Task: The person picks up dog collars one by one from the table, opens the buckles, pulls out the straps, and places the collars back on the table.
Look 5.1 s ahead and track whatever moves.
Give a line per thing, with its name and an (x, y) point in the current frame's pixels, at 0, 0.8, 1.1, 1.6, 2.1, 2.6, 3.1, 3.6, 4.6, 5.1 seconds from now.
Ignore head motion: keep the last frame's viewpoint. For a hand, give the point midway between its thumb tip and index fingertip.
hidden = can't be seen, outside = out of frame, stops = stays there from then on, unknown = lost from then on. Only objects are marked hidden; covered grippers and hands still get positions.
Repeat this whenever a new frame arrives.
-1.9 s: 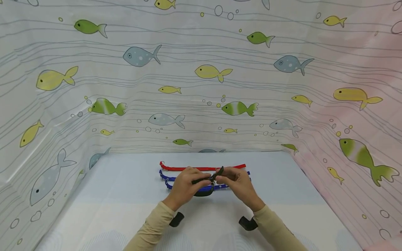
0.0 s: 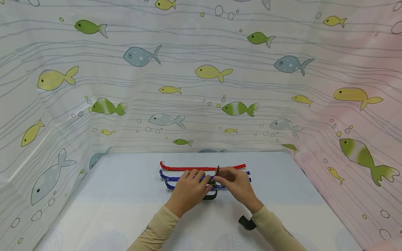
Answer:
dark green dog collar: (210, 197) (216, 205) (215, 200) (217, 203) (213, 202) (214, 204) (212, 202) (211, 202) (211, 210) (207, 208)
left hand: (206, 184) (210, 188) (206, 183) (206, 180) (202, 177) (204, 179) (204, 179) (202, 176) (203, 177) (201, 172)

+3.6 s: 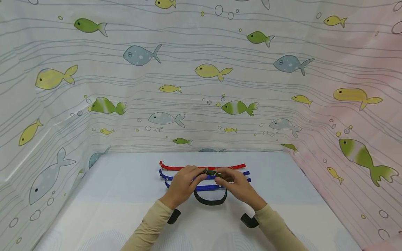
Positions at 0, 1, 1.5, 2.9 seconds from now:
dark green dog collar: (210, 202) (211, 210) (207, 208) (208, 197)
left hand: (202, 176) (203, 176) (201, 172) (171, 183)
right hand: (211, 177) (209, 179) (210, 177) (245, 185)

